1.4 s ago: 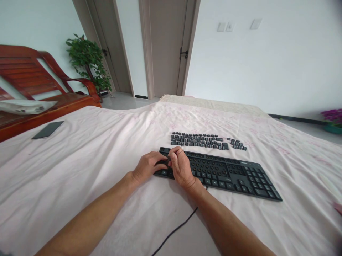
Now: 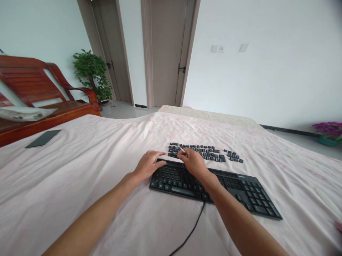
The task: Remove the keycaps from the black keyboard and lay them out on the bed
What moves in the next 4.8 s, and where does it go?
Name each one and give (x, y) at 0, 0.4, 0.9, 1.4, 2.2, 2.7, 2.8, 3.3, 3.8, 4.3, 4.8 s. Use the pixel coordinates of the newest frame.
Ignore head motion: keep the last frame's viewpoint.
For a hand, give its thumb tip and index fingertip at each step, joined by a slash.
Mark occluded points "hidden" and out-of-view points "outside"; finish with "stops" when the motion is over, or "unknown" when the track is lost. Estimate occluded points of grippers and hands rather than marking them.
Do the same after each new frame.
wire keycap puller with black handle: (181, 149) (182, 149) (183, 149) (183, 148) (170, 179) (170, 181) (170, 182) (170, 184) (179, 183) (175, 182) (177, 178)
wide black keycap: (178, 156) (173, 158) (169, 159) stops
small black keycap: hidden hidden hidden hidden hidden hidden hidden hidden (169, 188) (166, 171) (169, 167)
left hand: (165, 163)/(166, 156) (164, 163)/(166, 166) (163, 160)/(166, 160) (163, 161)/(164, 164) (161, 166)/(163, 165) (165, 181)/(165, 184) (164, 187)/(163, 188) (169, 193)/(168, 188) (166, 191)/(169, 187) (166, 176)/(166, 173) (168, 172)/(169, 162)
right hand: (179, 157)/(180, 159) (178, 157)/(179, 158) (175, 158)/(175, 158) (183, 145)/(180, 155) (170, 177)/(170, 179) (164, 182)/(163, 186) (163, 182)/(163, 187) (171, 180)/(169, 187) (184, 172)/(178, 181) (174, 182)/(174, 180) (174, 170)/(171, 169)

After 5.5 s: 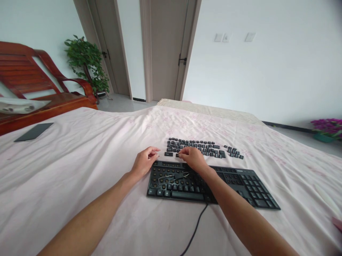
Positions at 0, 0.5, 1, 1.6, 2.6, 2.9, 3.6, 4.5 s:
wire keycap puller with black handle: (178, 176) (178, 176) (178, 176) (179, 178) (183, 172) (179, 175) (179, 178) (172, 182)
left hand: (158, 155)/(160, 151) (158, 156)/(160, 154) (158, 156)/(160, 155) (158, 157)/(160, 155) (173, 177)/(174, 175) (172, 185)/(174, 181) (174, 189)/(172, 186) (167, 186)/(171, 187)
right hand: (181, 155)/(180, 156) (179, 153)/(178, 154) (180, 154)/(178, 153) (183, 177)/(175, 174) (180, 169)/(177, 172) (176, 176)/(173, 179) (176, 180)/(174, 186) (170, 185)/(167, 188)

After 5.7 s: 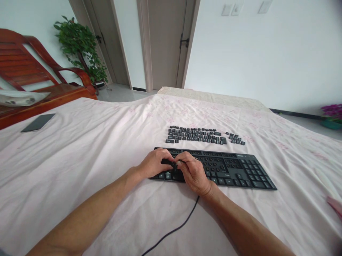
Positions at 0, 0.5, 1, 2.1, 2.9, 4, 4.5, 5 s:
wire keycap puller with black handle: (179, 161) (179, 171) (178, 173) (178, 173) (178, 173) (183, 164) (180, 165) (180, 166)
small black keycap: (174, 166) (168, 150) (173, 150) (181, 141) stops
left hand: (173, 167)/(175, 164) (169, 153)/(170, 148) (170, 152)/(173, 148) (161, 145)/(166, 142) (160, 145)/(165, 143) (173, 158)/(175, 158) (174, 168)/(176, 168) (177, 170)/(176, 169)
right hand: (179, 162)/(175, 164) (179, 165)/(173, 164) (178, 151)/(175, 150) (184, 140)/(183, 140) (192, 174)/(173, 162) (185, 160)/(181, 166) (180, 161)/(179, 170) (181, 164)/(178, 171)

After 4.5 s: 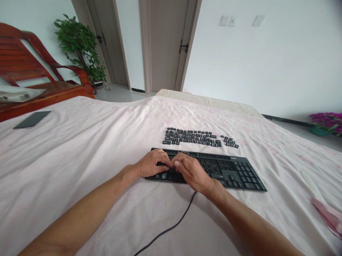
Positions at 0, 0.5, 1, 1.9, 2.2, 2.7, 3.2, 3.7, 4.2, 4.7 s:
wire keycap puller with black handle: (176, 165) (175, 166) (180, 165) (162, 144) (162, 144) (163, 144) (163, 146) (169, 147) (187, 156) (182, 164)
small black keycap: hidden hidden hidden (172, 166) (183, 148) (182, 143) stops
left hand: (170, 169)/(172, 168) (173, 171)/(172, 169) (176, 169)/(175, 168) (167, 151)/(167, 151) (167, 151)/(166, 151) (167, 152)/(167, 152) (168, 152)/(167, 152) (170, 154)/(169, 156) (177, 160)/(180, 160) (177, 164)/(180, 166)
right hand: (176, 161)/(175, 170) (177, 165)/(174, 171) (180, 163)/(176, 168) (173, 165)/(172, 166) (185, 148)/(183, 148) (185, 143)/(184, 142) (185, 142)/(182, 142) (180, 147)/(177, 138) (190, 153)/(186, 157) (184, 164)/(181, 168)

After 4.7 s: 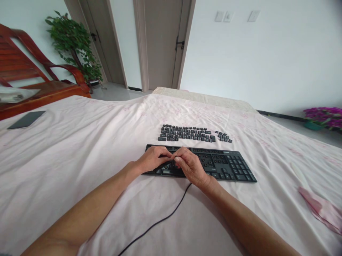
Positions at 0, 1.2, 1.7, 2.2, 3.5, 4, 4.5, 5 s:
wire keycap puller with black handle: (175, 158) (175, 162) (172, 153) (162, 141) stops
small black keycap: hidden hidden hidden (168, 161) (182, 139) stops
left hand: (171, 159)/(174, 161) (175, 166)/(174, 168) (173, 157)/(172, 159) (165, 147)/(165, 148) (162, 147)/(162, 149) stops
right hand: (177, 158)/(174, 162) (179, 163)/(176, 169) (175, 157)/(172, 150) (171, 162)/(167, 160) (186, 139)/(184, 139) (184, 138)/(182, 138) stops

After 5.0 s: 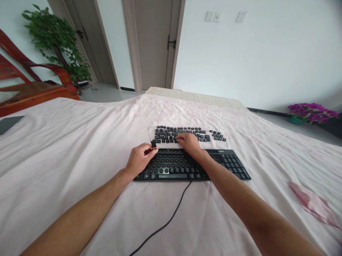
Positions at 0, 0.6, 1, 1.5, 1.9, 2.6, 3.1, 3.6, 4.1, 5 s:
wire keycap puller with black handle: (153, 144) (153, 143) (152, 143) (151, 142) (150, 142) (151, 142) (152, 143) (152, 143) (153, 143) (171, 153)
left hand: (157, 150)/(156, 152) (157, 150)/(156, 153) (157, 150)/(156, 151) (156, 149)/(155, 150) (156, 149)/(155, 151) (157, 150)/(156, 151) (157, 150)/(157, 150) (157, 150)/(157, 150) (157, 150)/(153, 155) (174, 160)/(172, 164)
right hand: (179, 140)/(176, 139) (181, 138)/(179, 138) (201, 140)/(197, 139) (223, 146)/(221, 150) (225, 148)/(222, 152) (223, 150)/(221, 152) (223, 150)/(220, 152) (223, 150)/(220, 153) (223, 150)/(220, 153) (172, 158)/(167, 152)

